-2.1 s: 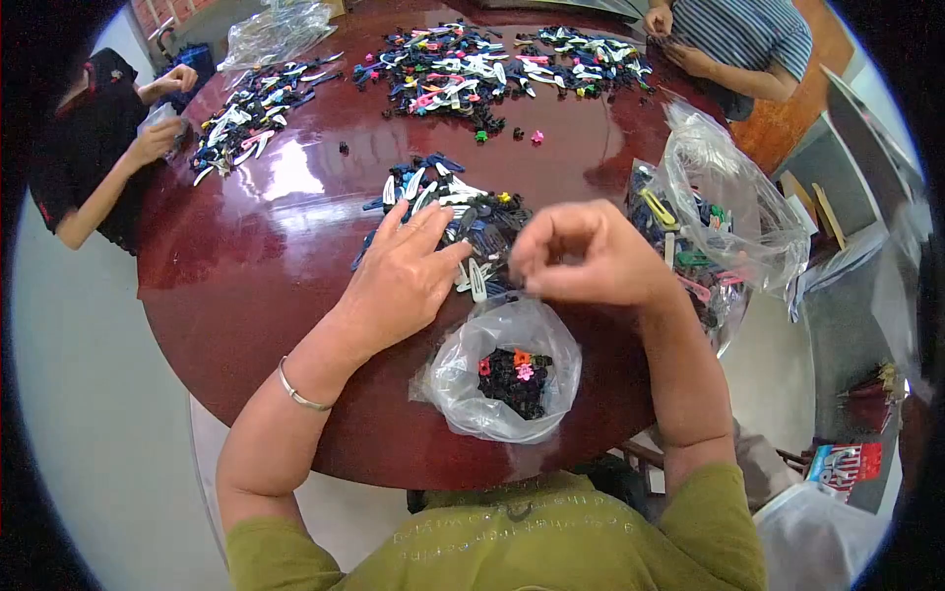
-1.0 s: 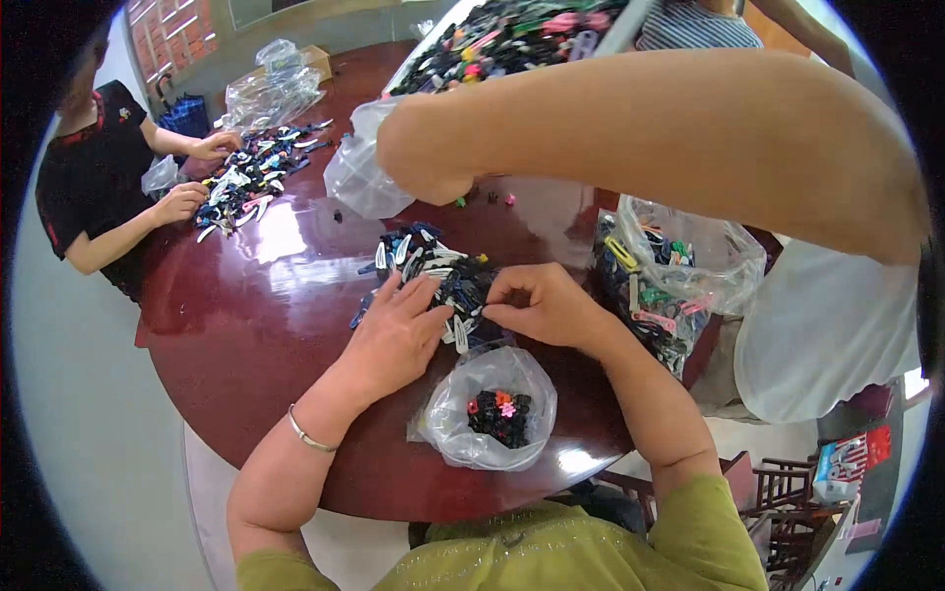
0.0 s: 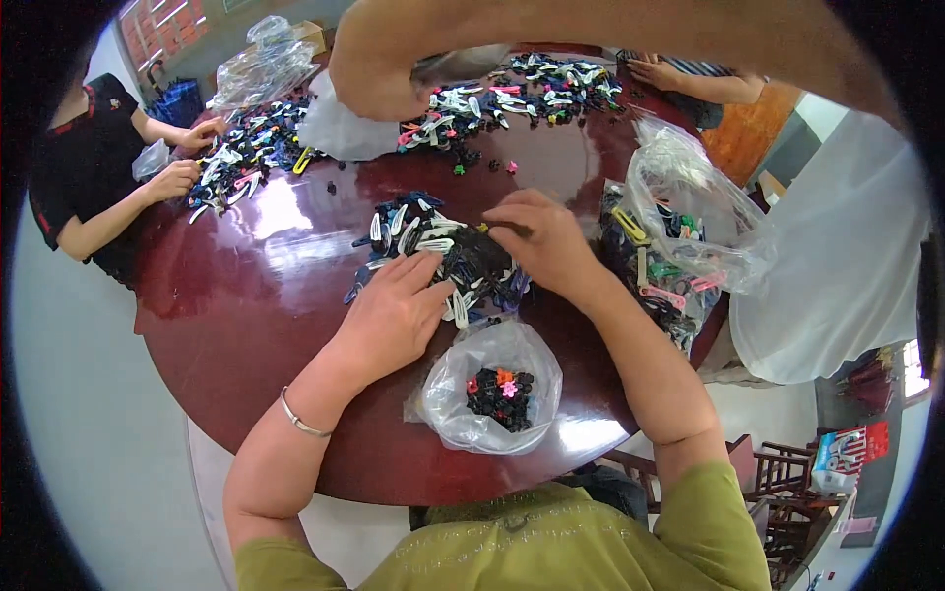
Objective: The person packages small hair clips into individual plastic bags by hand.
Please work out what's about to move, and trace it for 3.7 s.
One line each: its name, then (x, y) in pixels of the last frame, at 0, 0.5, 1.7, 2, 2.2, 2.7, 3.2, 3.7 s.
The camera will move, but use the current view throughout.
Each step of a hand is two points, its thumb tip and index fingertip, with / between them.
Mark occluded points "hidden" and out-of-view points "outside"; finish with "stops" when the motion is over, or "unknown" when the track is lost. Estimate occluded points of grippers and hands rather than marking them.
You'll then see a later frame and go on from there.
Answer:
yellow mini claw clip: (483, 228) hidden (522, 369) stops
left hand: (436, 308)/(446, 287) (436, 309)/(447, 288) (435, 311)/(444, 288) (437, 312)/(449, 283) (441, 310)/(450, 278) (435, 313)/(446, 283) (438, 296)/(441, 264) (444, 291)/(450, 255)
right hand: (498, 230)/(493, 215) (485, 240)/(484, 227) (499, 234)/(493, 223) (512, 252)/(508, 239) (493, 263)/(489, 255) (497, 225)/(495, 225) (478, 236)/(469, 223) (486, 250)/(481, 237)

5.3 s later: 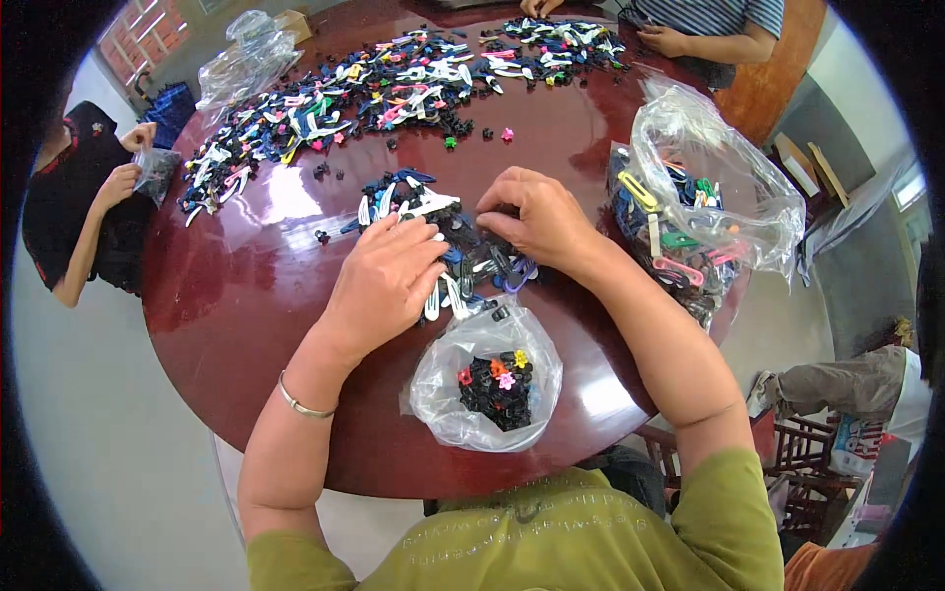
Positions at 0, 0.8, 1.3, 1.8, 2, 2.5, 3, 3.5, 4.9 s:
yellow mini claw clip: (520, 358) (520, 358) (517, 366) (530, 381) stops
black mini claw clip: hidden hidden hidden (521, 240) (521, 240) (514, 249) (514, 346) hidden hidden
left hand: (438, 268)/(439, 252) (460, 352)/(464, 319) (449, 333)/(442, 328) (457, 326)/(447, 323) (417, 259)/(413, 255) (424, 269)/(425, 251) (440, 282)/(444, 244) (444, 285)/(444, 251) (437, 278)/(434, 256)
right hand: (487, 219)/(485, 202) (534, 363)/(520, 318) (532, 345)/(521, 336) (535, 238)/(541, 222) (534, 241)/(537, 217) (525, 248)/(522, 233) (522, 302)/(508, 284) (492, 207)/(488, 193) (510, 242)/(508, 229)

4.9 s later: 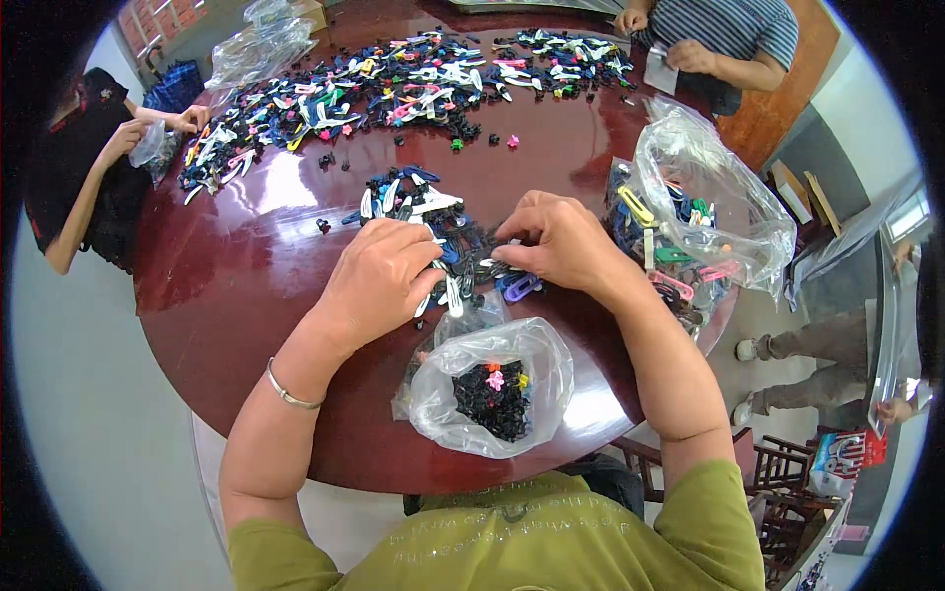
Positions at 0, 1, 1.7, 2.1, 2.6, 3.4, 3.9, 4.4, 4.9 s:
left hand: (435, 276)/(434, 254) (442, 280)/(440, 272) (411, 243)/(424, 220) (413, 246)/(426, 222) (417, 254)/(432, 242) (431, 248)/(438, 235) (433, 243)/(435, 238) (436, 241)/(436, 233) (417, 233)/(418, 220)
right hand: (509, 246)/(507, 233) (471, 228)/(460, 207) (502, 276)/(499, 265) (467, 231)/(453, 212) (473, 230)/(471, 218) (512, 227)/(508, 212) (460, 239)/(448, 222) (462, 238)/(449, 230) (469, 235)/(462, 219)

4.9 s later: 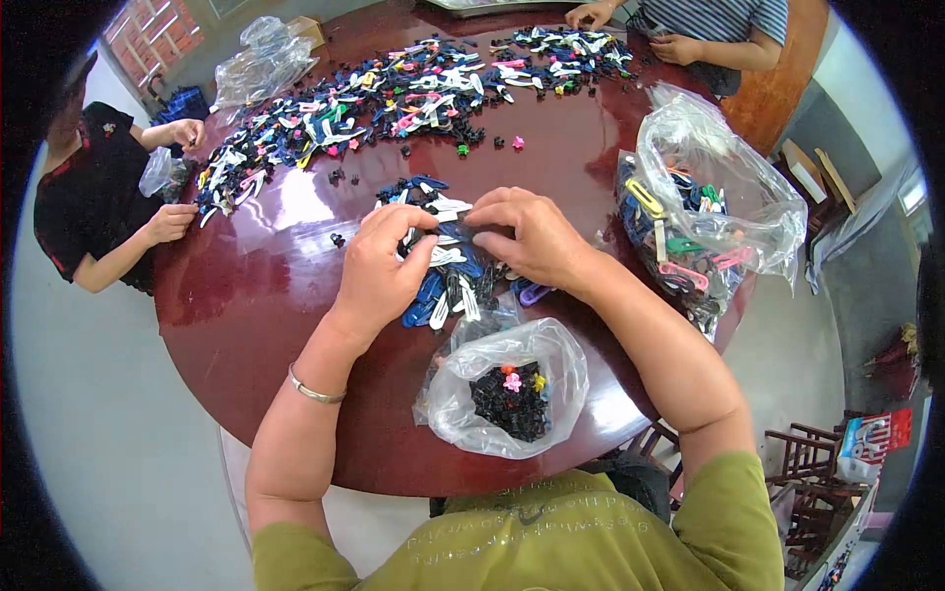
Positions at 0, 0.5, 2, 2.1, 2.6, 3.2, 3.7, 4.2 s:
black mini claw clip: hidden hidden (525, 287) (530, 354) hidden hidden hidden hidden
black mini claw clip: hidden hidden hidden hidden hidden (499, 243) (501, 224) (535, 323)
left hand: (428, 241)/(428, 228) (433, 243)/(440, 231) (445, 265)/(441, 250) (445, 267)/(441, 252) (455, 265)/(448, 254) (442, 264)/(439, 251) (443, 271)/(447, 253) (457, 277)/(452, 259)
right hand: (481, 239)/(473, 224) (480, 227)/(478, 216) (533, 297)/(534, 276) (531, 327)/(528, 301) (512, 211)/(515, 202) (513, 246)/(510, 233) (508, 226)/(511, 225) (549, 336)/(545, 304)

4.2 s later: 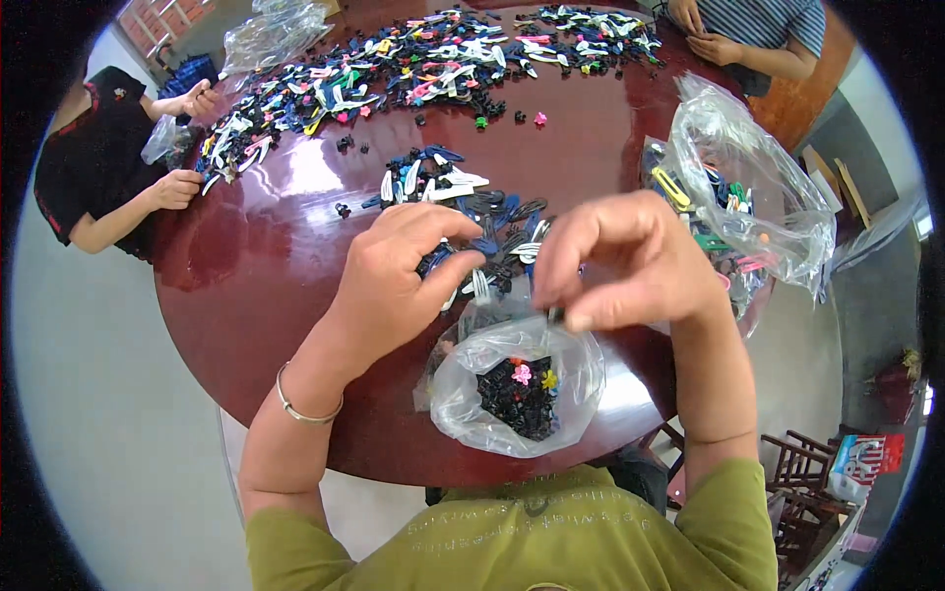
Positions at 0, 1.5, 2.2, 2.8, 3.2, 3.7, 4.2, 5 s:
black mini claw clip: hidden hidden hidden hidden (468, 178) (488, 183) (501, 179) hidden
left hand: (470, 257)/(467, 238) (431, 213)/(425, 210) (411, 203)/(404, 183) (418, 181)/(411, 173) (423, 170)/(427, 168) (435, 189)/(438, 186) (439, 200)/(441, 194) (451, 203)/(457, 187)
right hand: (569, 331)/(568, 295) (507, 239)/(492, 205) (484, 265)/(463, 229) (480, 246)/(470, 197) (474, 184)/(479, 174) (495, 198)/(491, 183) (511, 182)/(509, 181) (505, 243)/(498, 221)

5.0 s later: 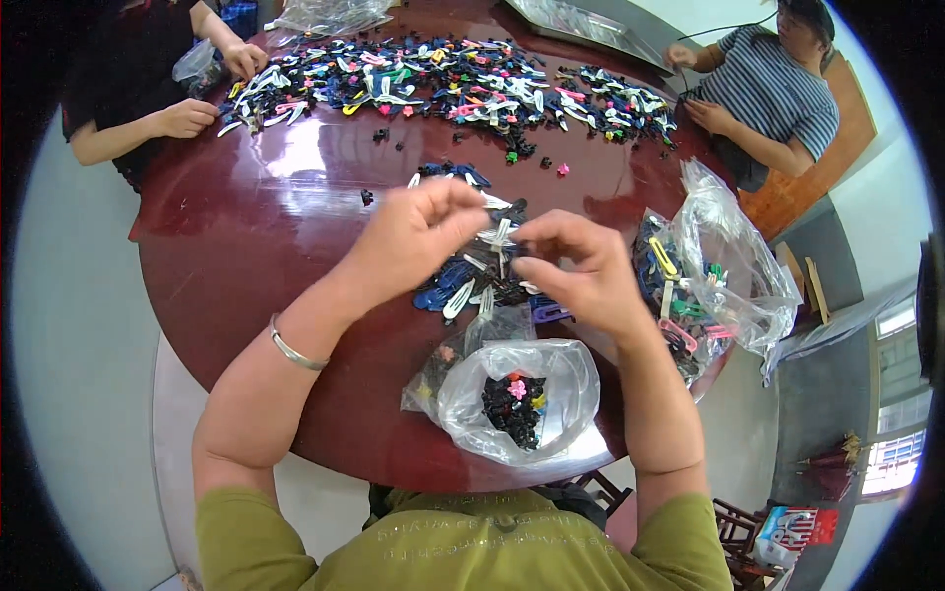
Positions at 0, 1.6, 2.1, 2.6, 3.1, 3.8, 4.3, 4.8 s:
left hand: (478, 222)/(485, 208) (425, 201)/(426, 203) (438, 227)/(446, 210) (438, 228)/(446, 214) (440, 227)/(445, 216) (408, 222)/(408, 215) (407, 216)/(412, 209) (416, 212)/(421, 199)
right hand: (520, 270)/(518, 249) (493, 239)/(487, 205) (488, 242)/(483, 211) (461, 268)/(457, 233) (460, 270)/(457, 232) (486, 251)/(478, 237) (481, 249)/(481, 230) (478, 255)/(473, 242)

